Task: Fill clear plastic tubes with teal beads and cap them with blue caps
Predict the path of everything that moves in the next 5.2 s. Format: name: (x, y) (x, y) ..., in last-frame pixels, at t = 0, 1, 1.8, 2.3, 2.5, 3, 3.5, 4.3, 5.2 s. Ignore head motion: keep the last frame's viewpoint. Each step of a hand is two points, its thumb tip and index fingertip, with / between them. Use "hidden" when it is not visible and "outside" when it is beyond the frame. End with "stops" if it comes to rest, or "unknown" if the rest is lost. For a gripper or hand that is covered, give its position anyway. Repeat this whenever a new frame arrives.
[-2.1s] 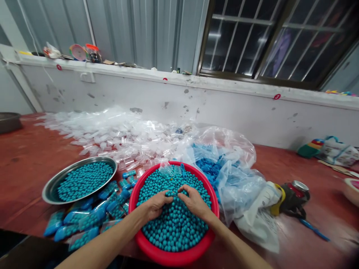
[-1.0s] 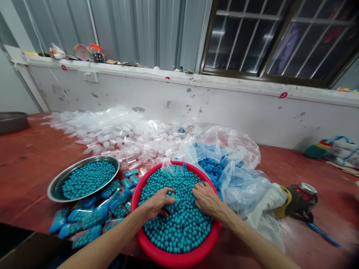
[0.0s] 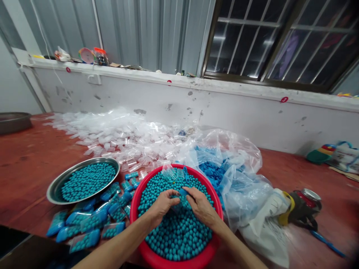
clear plastic tube: (176, 202) (176, 208) (176, 206) (176, 209) (175, 211) (174, 212) (176, 212) (176, 213) (170, 212)
blue cap: (183, 192) (180, 199) (181, 198) (179, 201) (178, 204) (177, 205) (177, 204) (177, 204) (170, 204)
left hand: (182, 201)/(181, 196) (183, 208)/(181, 193) (182, 205)/(182, 195) (180, 208)/(181, 193) (180, 209)/(181, 198) (179, 210)/(179, 202) (181, 209)/(183, 196) (181, 210)/(182, 198) (176, 204)/(179, 203)
right hand: (187, 195)/(181, 188) (185, 199)/(180, 198) (185, 199)/(180, 196) (184, 202)/(180, 206) (182, 205)/(178, 209) (185, 202)/(181, 190) (169, 237)/(178, 194) (182, 203)/(176, 199) (163, 229)/(168, 197)

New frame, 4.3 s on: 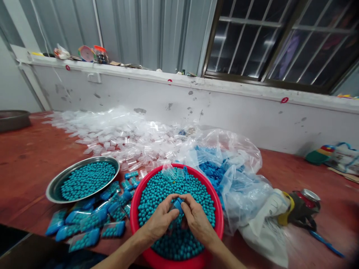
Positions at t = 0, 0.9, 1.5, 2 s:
blue cap: (178, 204) (170, 204) hidden hidden
clear plastic tube: hidden (174, 174) (172, 174) (172, 187)
left hand: (182, 210)/(182, 197) (177, 204)/(179, 202) (140, 190)/(143, 179) (161, 191)/(170, 179)
right hand: (182, 203)/(176, 198) (163, 229)/(168, 196) (182, 175)/(174, 170) (184, 191)/(176, 187)

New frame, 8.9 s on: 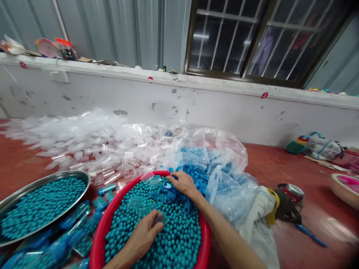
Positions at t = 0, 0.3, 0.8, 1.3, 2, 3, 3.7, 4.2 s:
clear plastic tube: (159, 220) (158, 220) (158, 221) (158, 222) (152, 225) (152, 230) (149, 236) (154, 237)
blue cap: hidden hidden hidden (176, 204) (166, 204) (155, 220) (153, 227) (157, 227)
handful of blue caps: (170, 188) (164, 199) stops
left hand: (162, 225)/(163, 225) (161, 225)/(163, 223) (156, 235)/(153, 234) (162, 220)/(165, 217) (155, 225)/(157, 223) (156, 228)/(159, 211) (156, 230)/(158, 217) (158, 232)/(160, 215)
right hand: (168, 177)/(170, 177) (168, 192)/(164, 190) (173, 209)/(171, 206) (177, 206)/(174, 201) (167, 209)/(166, 203) (161, 219)/(156, 226) (160, 231)/(153, 237) (161, 224)/(157, 208)

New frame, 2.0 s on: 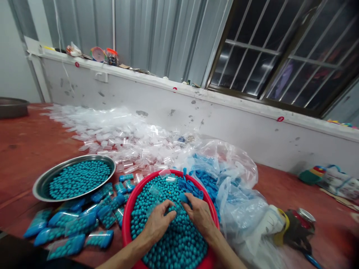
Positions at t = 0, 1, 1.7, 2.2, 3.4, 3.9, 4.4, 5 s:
clear plastic tube: (172, 211) (172, 215) (171, 218) (174, 220) (147, 209) hidden hidden hidden
blue cap: (183, 198) (176, 207) (174, 212) (177, 213) (151, 205) hidden hidden hidden
clear plastic tube: hidden hidden hidden hidden (160, 218) (158, 218) (162, 214) (166, 209)
left hand: (175, 211)/(176, 211) (178, 213)/(176, 202) (178, 215)/(177, 207) (179, 217)/(178, 205) (150, 209)/(153, 195) (145, 212)/(150, 198) (156, 222)/(159, 218) (175, 212)/(174, 210)
right hand: (185, 202)/(183, 197) (182, 207)/(176, 212) (180, 216)/(174, 220) (182, 211)/(177, 198) (170, 229)/(173, 195) (164, 222)/(159, 215) (178, 210)/(178, 204) (187, 203)/(183, 198)

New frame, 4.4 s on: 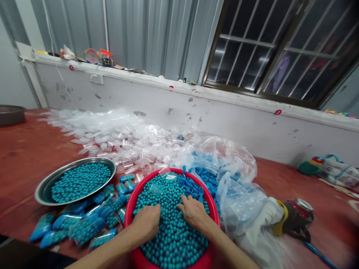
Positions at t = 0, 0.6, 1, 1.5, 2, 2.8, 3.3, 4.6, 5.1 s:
clear plastic tube: (163, 212) (167, 207) (166, 210) (165, 213) (166, 213) (167, 213) (170, 212) (115, 207) hidden
blue cap: hidden hidden (188, 191) (182, 196) (175, 203) (171, 206) (172, 206) (120, 200) hidden
clear plastic tube: (155, 189) (155, 189) (155, 189) (155, 189) (155, 189) (155, 189) (155, 189) (155, 189) (160, 197)
left hand: (157, 220)/(160, 216) (175, 209)/(175, 207) (172, 209)/(172, 208) (171, 207)/(169, 210) (171, 209)/(170, 210) (171, 210)/(172, 202) (172, 209)/(174, 201) (116, 206)/(121, 193) (153, 201)/(161, 197)
right hand: (179, 207)/(179, 202) (188, 200)/(183, 196) (187, 194)/(183, 193) (184, 201)/(184, 201) (176, 203)/(172, 199) (175, 209)/(167, 214) (180, 207)/(177, 193) (163, 199)/(163, 188) (165, 203)/(160, 196)

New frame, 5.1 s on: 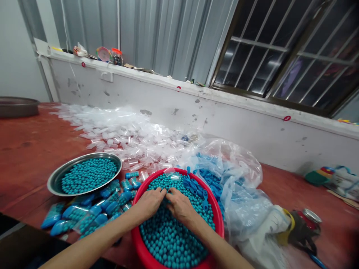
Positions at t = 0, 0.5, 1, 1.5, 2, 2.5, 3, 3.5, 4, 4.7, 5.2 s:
clear plastic tube: (165, 195) (172, 198) (179, 201) (170, 204) (170, 207) (170, 206) (171, 208) (170, 208) (168, 210) (172, 214) (173, 216)
blue cap: hidden hidden hidden hidden hidden (177, 198) (175, 199) (174, 200) (171, 202) (173, 206) (171, 207)
left hand: (159, 199)/(166, 195) (183, 210)/(184, 208) (183, 202)/(181, 203) (173, 202)/(173, 202) (173, 209)/(174, 208) (174, 208)/(174, 206) (175, 205)/(176, 199) (176, 206)/(177, 196) (175, 204)/(174, 198) (178, 208)/(180, 198) (178, 206)/(180, 202)
right hand: (170, 202)/(165, 195) (191, 191)/(188, 191) (192, 198)/(189, 197) (187, 216)/(187, 213) (186, 212)/(188, 207) (179, 201)/(173, 195) (180, 201)/(173, 200) (180, 202)/(172, 201) (177, 205)/(172, 214) (164, 236)/(172, 191) (163, 233)/(170, 194)

